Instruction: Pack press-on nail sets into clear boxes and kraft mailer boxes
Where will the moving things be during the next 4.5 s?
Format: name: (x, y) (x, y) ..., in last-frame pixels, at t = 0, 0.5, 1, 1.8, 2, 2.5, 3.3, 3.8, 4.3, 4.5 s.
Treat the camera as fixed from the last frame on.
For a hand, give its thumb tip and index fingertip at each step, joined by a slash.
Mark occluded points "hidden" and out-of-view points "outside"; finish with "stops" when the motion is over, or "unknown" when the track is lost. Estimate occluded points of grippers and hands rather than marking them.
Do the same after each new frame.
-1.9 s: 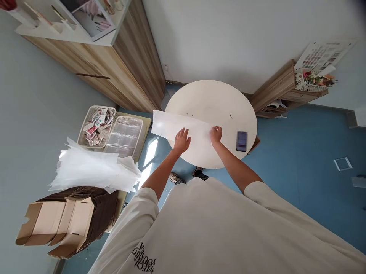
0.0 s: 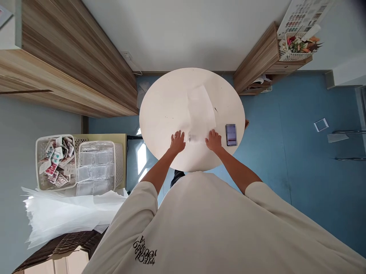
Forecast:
white foam wrapping sheet: (200, 114) (203, 114) (197, 115) (188, 119) stops
clear box with press-on nails: (193, 138) (193, 138) (185, 134) (191, 137) (192, 137) (192, 137) hidden hidden hidden hidden
left hand: (185, 143)/(185, 132) (191, 143)/(190, 133) (183, 141)/(180, 131) (188, 142)/(189, 132) (189, 142)/(189, 132) (189, 149)/(189, 142) (184, 136)/(186, 135) (188, 143)/(191, 136) stops
right hand: (205, 138)/(209, 131) (208, 143)/(208, 134) (201, 147)/(201, 137) (200, 150)/(198, 149) (201, 149)/(198, 150) (200, 144)/(198, 144) (196, 145)/(191, 140) (197, 145)/(191, 139) (197, 140)/(191, 138) (196, 141)/(191, 139)

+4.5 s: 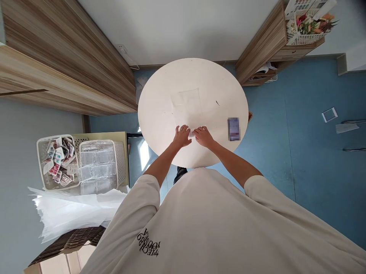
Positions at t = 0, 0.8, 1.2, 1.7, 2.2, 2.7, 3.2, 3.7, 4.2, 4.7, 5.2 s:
white foam wrapping sheet: (188, 112) (193, 120) (195, 121) (194, 122) (193, 124) (191, 126) (192, 126) (192, 126) (191, 125) (187, 126) (187, 128)
left hand: (190, 139)/(192, 132) (191, 139)/(190, 138) (189, 138)/(190, 133) (189, 143)/(194, 134) (191, 142)/(192, 139) (190, 144)/(193, 135) (194, 143)/(198, 135) (196, 141)/(199, 134) (195, 138)/(196, 127) (184, 137)/(186, 126) (184, 140)/(180, 140)
right hand: (198, 137)/(192, 135) (198, 139)/(193, 136) (198, 136)/(194, 134) (197, 143)/(194, 138) (196, 141)/(194, 139) (195, 134)/(193, 131) (204, 135)/(208, 133) (203, 135)/(205, 134) (201, 136)/(200, 133) (195, 138)/(193, 134) (194, 141)/(192, 135)

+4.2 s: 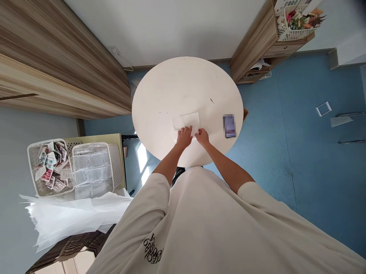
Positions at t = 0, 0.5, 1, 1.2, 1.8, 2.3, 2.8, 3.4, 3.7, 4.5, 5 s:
white foam wrapping sheet: (186, 124) (182, 125) (182, 127) (182, 125) (186, 121) (188, 123) (188, 124) (188, 126) (188, 132) (186, 132) (185, 132)
left hand: (191, 136)/(192, 126) (180, 136)/(181, 126) (180, 140)/(176, 140) (181, 139)/(176, 137) (189, 137)/(188, 134) (187, 145)/(192, 135) (185, 146)/(190, 139) (186, 142)/(190, 137) (186, 150)/(190, 145) (183, 142)/(182, 132) (184, 144)/(184, 134)
right hand: (197, 135)/(196, 131) (191, 137)/(188, 133) (189, 140)/(187, 134) (189, 141)/(187, 134) (192, 139)/(187, 134) (194, 139)/(190, 131) (195, 141)/(188, 133) (194, 141)/(188, 134) (194, 148)/(189, 142) (189, 137)/(190, 126) (189, 136)/(189, 129)

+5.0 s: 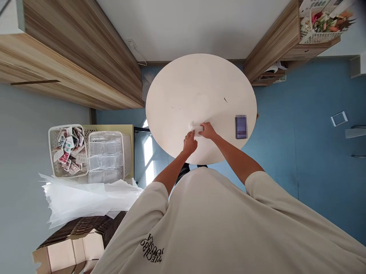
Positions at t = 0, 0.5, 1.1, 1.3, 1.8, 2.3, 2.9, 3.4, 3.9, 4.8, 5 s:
white foam wrapping sheet: (196, 129) (181, 123) (162, 118) stops
clear hinged plastic box: hidden hidden hidden hidden hidden hidden hidden hidden (108, 140) (122, 130) (146, 128)
left hand: (194, 141)/(195, 130) (183, 139)/(181, 128) (164, 138)/(165, 125) (164, 137)/(165, 124) (165, 137)/(166, 125) (169, 152)/(168, 139) (147, 176)/(143, 164) (97, 173)/(96, 163) (106, 155)/(108, 145) (126, 145)/(129, 136) (143, 139)/(144, 128)
right hand: (199, 133)/(200, 127) (188, 126)/(186, 123) (168, 118)/(166, 116) (168, 118)/(168, 114) (182, 126)/(181, 122) (184, 137)/(181, 137) (159, 155)/(156, 156) (121, 150)/(119, 150) (118, 135)/(117, 131) (129, 128)/(131, 128) (153, 125)/(154, 124)

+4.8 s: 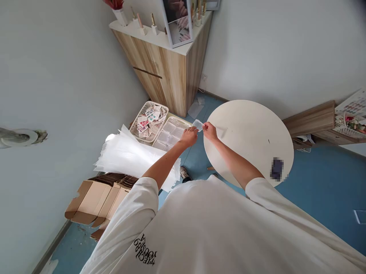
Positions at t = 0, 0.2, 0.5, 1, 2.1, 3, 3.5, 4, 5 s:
clear hinged plastic box: (198, 125) (215, 131) (237, 145) (244, 156) (247, 152) (246, 153) (245, 152) (247, 153) (250, 151)
left hand: (195, 136)/(199, 131) (208, 138)/(211, 131) (230, 148)/(230, 139) (239, 159)/(240, 154) (245, 152)/(240, 149) (244, 157)/(236, 147) (238, 160)/(238, 150) (238, 159)/(238, 151) (195, 130)/(195, 126)
right hand: (203, 126)/(202, 126) (220, 131)/(219, 132) (241, 143)/(239, 144) (247, 156)/(246, 155) (249, 155)/(246, 156) (251, 156)/(245, 154) (251, 151)/(248, 148) (252, 154)/(249, 149) (211, 131)/(208, 131)

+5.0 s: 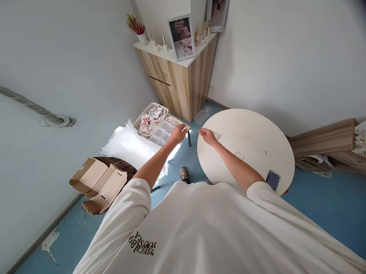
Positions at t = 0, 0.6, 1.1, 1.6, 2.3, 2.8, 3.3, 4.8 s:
press-on nail set card: hidden hidden (159, 114) (156, 116) (163, 117) (202, 129) (242, 154) (234, 166)
left hand: (185, 130)/(186, 126) (152, 126)/(153, 124) (155, 125)/(156, 118) (155, 126)/(156, 120) (158, 119)/(159, 116) (198, 126)/(199, 127) (238, 151)/(237, 154) (229, 163)/(230, 159)
right hand: (200, 132)/(197, 133) (166, 125)/(164, 125) (160, 115)/(161, 114) (161, 118)/(161, 120) (168, 117)/(168, 119) (208, 129)/(208, 131) (246, 157)/(246, 159) (239, 171)/(238, 169)

